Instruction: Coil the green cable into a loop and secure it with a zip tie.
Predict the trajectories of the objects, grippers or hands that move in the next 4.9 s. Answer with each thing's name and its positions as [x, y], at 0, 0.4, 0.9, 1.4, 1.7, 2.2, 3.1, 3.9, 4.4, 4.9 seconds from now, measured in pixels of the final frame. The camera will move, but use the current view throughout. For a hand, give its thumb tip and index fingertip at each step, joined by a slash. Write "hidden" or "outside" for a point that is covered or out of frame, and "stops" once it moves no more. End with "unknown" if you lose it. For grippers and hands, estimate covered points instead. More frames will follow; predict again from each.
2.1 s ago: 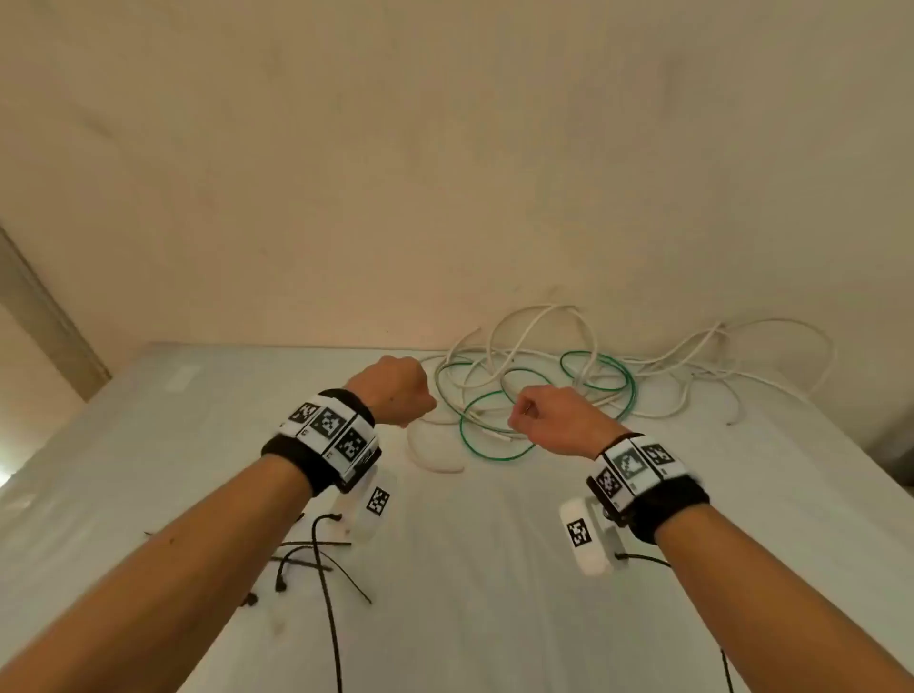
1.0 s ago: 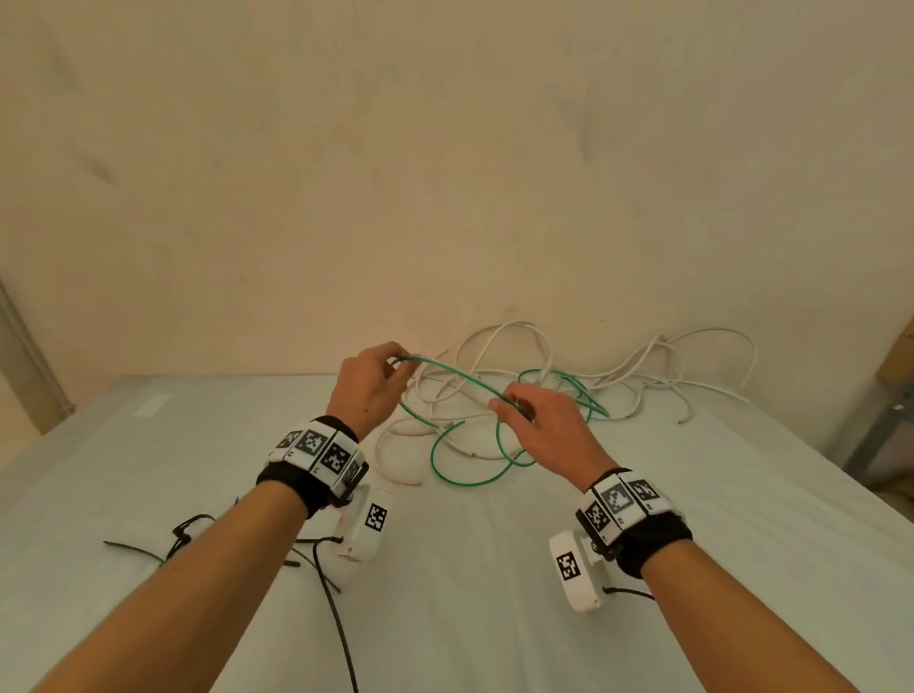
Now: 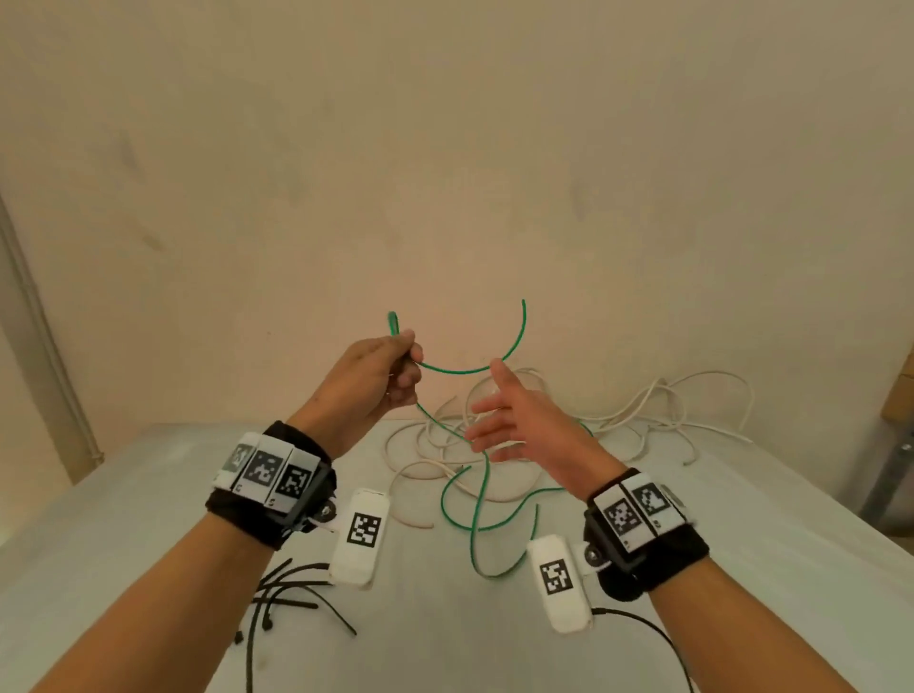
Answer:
green cable: [460, 436] [480, 446] [482, 464] [462, 469] [468, 449] [444, 385] [441, 413] [431, 401] [435, 388] [418, 390]
left hand: [412, 332]/[421, 361] [421, 373]/[423, 380] [446, 386]/[466, 396] [449, 364]/[469, 418] [450, 355]/[446, 374] [416, 320]/[424, 297] [422, 341]/[445, 367] [411, 330]/[432, 333] [442, 370]/[466, 364] [443, 344]/[455, 325]
right hand: [494, 361]/[473, 409] [507, 353]/[496, 368] [496, 374]/[476, 378] [476, 406]/[487, 418] [475, 378]/[482, 404] [473, 416]/[461, 423] [455, 349]/[456, 357] [448, 413]/[447, 427] [450, 427]/[448, 430] [450, 420]/[448, 444]

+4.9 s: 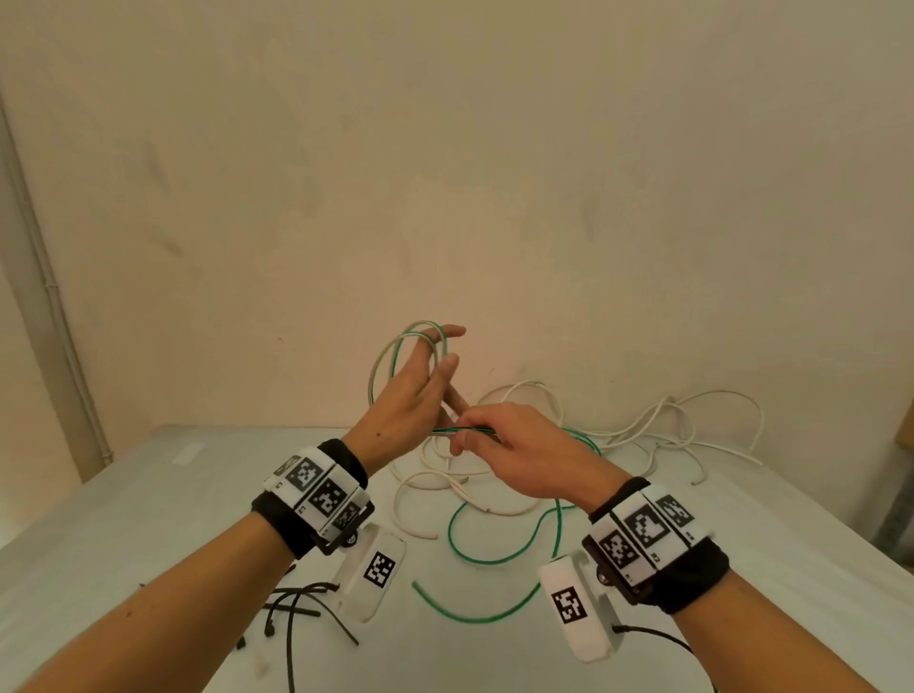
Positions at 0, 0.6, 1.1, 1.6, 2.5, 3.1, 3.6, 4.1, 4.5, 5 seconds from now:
green cable: [428, 400] [452, 438] [456, 429] [455, 441] [455, 463] [471, 422] [470, 417] [442, 436] [406, 479] [382, 497]
left hand: [454, 356]/[466, 337] [455, 415]/[412, 443] [459, 421]/[454, 455] [461, 438]/[443, 469] [461, 403]/[403, 437] [452, 374]/[422, 413] [448, 401]/[454, 425] [418, 409]/[430, 413] [398, 428]/[388, 446] [374, 442]/[394, 480]
right hand: [459, 432]/[456, 456] [511, 407]/[496, 400] [525, 371]/[520, 371] [525, 451]/[508, 441] [497, 395]/[487, 419] [504, 385]/[502, 410] [522, 375]/[510, 413] [465, 413]/[462, 428] [416, 422]/[417, 457] [386, 455]/[402, 465]

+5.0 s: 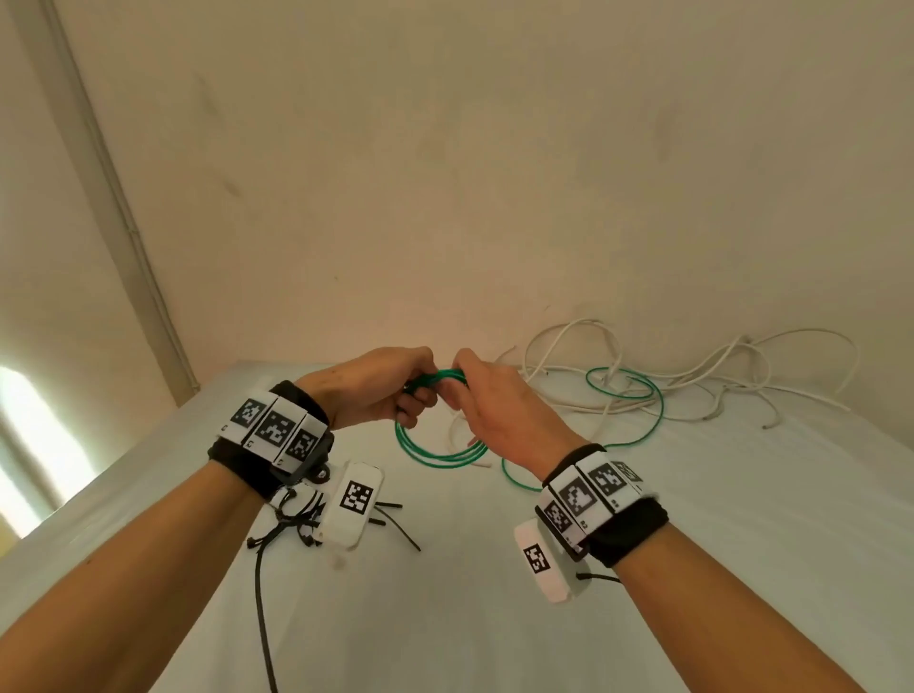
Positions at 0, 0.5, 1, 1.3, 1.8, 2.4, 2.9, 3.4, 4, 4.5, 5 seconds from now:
green cable: [440, 420] [366, 434] [312, 452] [331, 444] [384, 444] [437, 429] [434, 422] [436, 435] [422, 453] stops
black zip tie: hidden [385, 515] [393, 518] [402, 504] [430, 412] [442, 378] [430, 364] [439, 360] [445, 365] stops
left hand: [432, 369]/[451, 405] [370, 377]/[363, 407] [307, 400]/[311, 423] [327, 391]/[330, 416] [379, 383]/[379, 414] [420, 367]/[443, 359] [429, 362]/[451, 352] [442, 362]/[465, 377] [451, 373]/[465, 407] [449, 372]/[456, 413] [455, 375]/[463, 417]
right hand: [443, 381]/[458, 392] [391, 389]/[399, 431] [394, 517]/[403, 507] [408, 507]/[411, 486] [443, 407]/[442, 404] [448, 389]/[437, 386] [438, 373]/[429, 384] [455, 348]/[437, 360] [454, 360]/[437, 345] [456, 358]/[439, 340] [462, 360]/[447, 339]

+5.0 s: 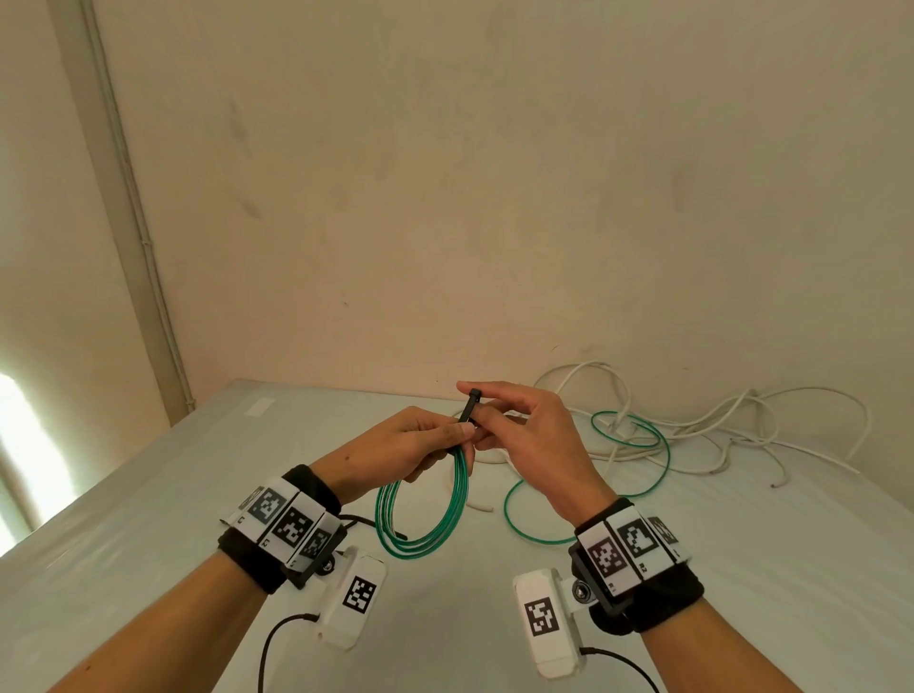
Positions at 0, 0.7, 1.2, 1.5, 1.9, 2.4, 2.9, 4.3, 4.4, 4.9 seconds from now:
green cable: [421, 503] [417, 506] [428, 484] [418, 503] [408, 503] [405, 500] [396, 498] [400, 491] [407, 494] [440, 479]
black zip tie: [468, 410] [443, 450] [434, 431] [455, 438] [470, 429] [467, 428] [465, 443] [451, 436] [453, 436] [466, 426]
left hand: [467, 420]/[473, 464] [464, 422]/[461, 469] [449, 396]/[457, 438] [455, 414]/[453, 462] [461, 425]/[443, 474] [464, 429]/[443, 471] [461, 411]/[423, 459] [456, 393]/[427, 447] [458, 390]/[435, 452] [436, 409]/[458, 434]
right hand: [475, 404]/[461, 381] [481, 408]/[469, 408] [447, 465]/[428, 473] [489, 412]/[488, 414] [495, 413]/[484, 399] [489, 416]/[475, 405] [483, 427]/[469, 422] [467, 413]/[458, 406] [467, 415]/[458, 407] [495, 418]/[480, 410]

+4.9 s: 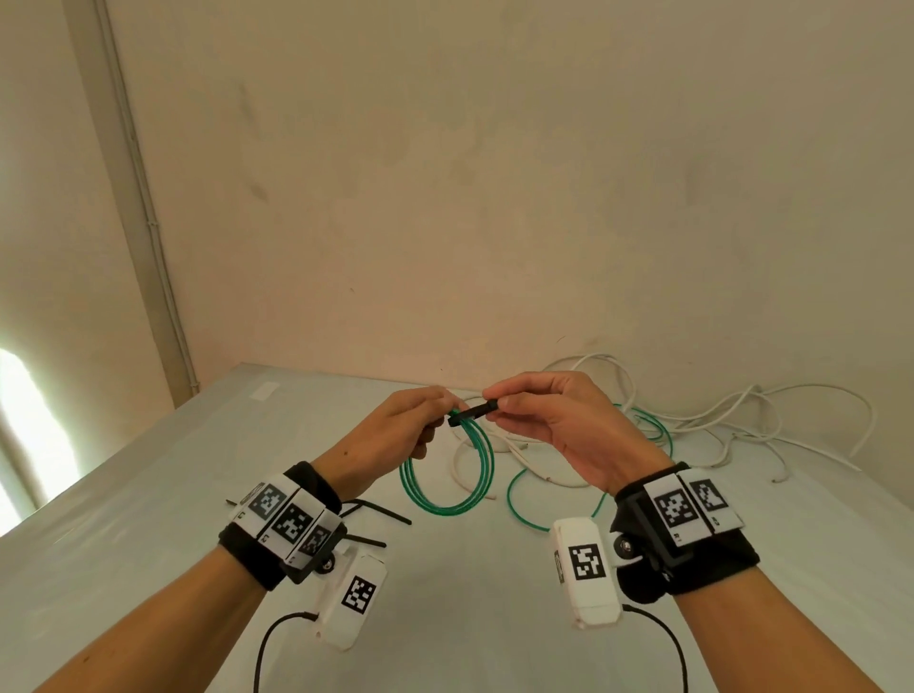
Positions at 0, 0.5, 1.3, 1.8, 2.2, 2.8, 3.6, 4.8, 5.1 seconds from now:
green cable: [447, 464] [462, 463] [453, 467] [457, 479] [458, 457] [467, 460] [483, 459] [494, 463] [498, 474]
black zip tie: [474, 413] [480, 417] [464, 409] [465, 422] [441, 404] [462, 397] [473, 405] [494, 414] [485, 420]
left hand: [444, 395]/[465, 421] [448, 403]/[473, 414] [459, 378]/[462, 408] [477, 393]/[489, 417] [445, 376]/[463, 397] [460, 387]/[474, 408] [461, 386]/[490, 400] [485, 392]/[509, 404] [478, 403]/[500, 399]
right hand: [503, 406]/[488, 397] [501, 389]/[486, 381] [489, 386]/[490, 377] [487, 393]/[487, 387] [512, 456]/[545, 473] [495, 419]/[489, 430] [497, 401]/[490, 377] [489, 390]/[498, 411] [493, 403]/[492, 408]

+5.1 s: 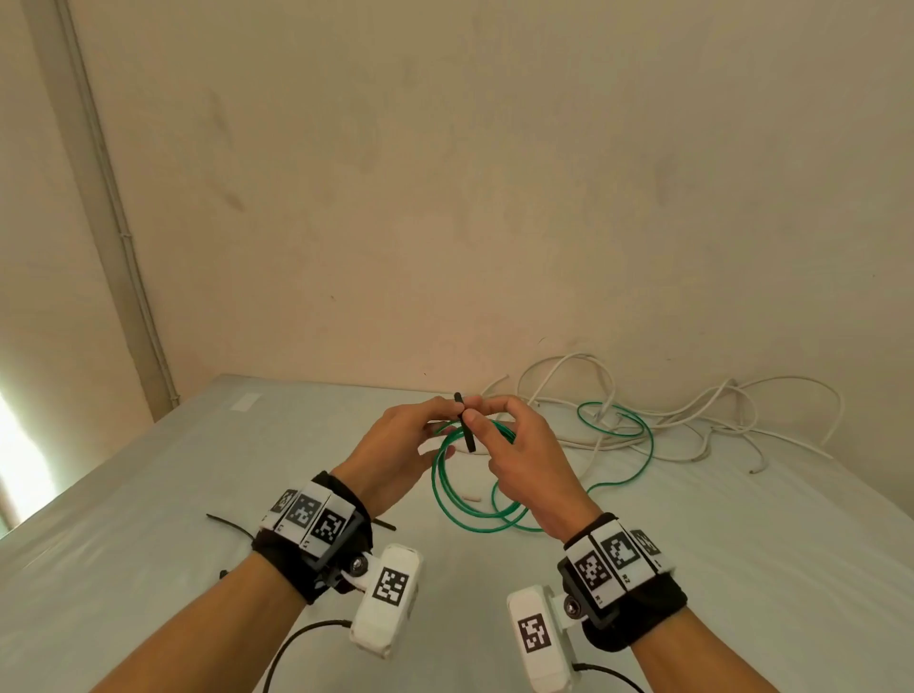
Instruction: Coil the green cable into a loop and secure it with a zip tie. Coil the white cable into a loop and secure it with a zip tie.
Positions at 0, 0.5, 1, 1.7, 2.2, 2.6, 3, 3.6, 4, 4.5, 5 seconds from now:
green cable: [478, 476] [481, 483] [473, 503] [468, 512] [458, 512] [436, 482] [385, 462] [330, 395] [313, 434] [302, 445] [292, 439]
black zip tie: [464, 423] [472, 437] [453, 425] [457, 449] [434, 422] [432, 437] [401, 417] [314, 352] [316, 394] stops
left hand: [457, 406]/[478, 402] [462, 415]/[468, 416] [431, 387]/[438, 390] [438, 401]/[446, 432] [443, 422]/[451, 428] [424, 455]/[427, 444] [383, 425]/[392, 416] [334, 424]/[332, 404] [306, 457]/[307, 431] [318, 442]/[318, 432] [431, 441]/[429, 433]
right hand: [471, 406]/[471, 411] [476, 409]/[459, 420] [458, 433]/[453, 449] [456, 435]/[451, 462] [445, 437]/[447, 457] [441, 428]/[441, 438] [405, 438]/[400, 400] [363, 422]/[376, 411] [409, 438]/[412, 445] [497, 457]/[509, 445] [515, 440]/[515, 445]

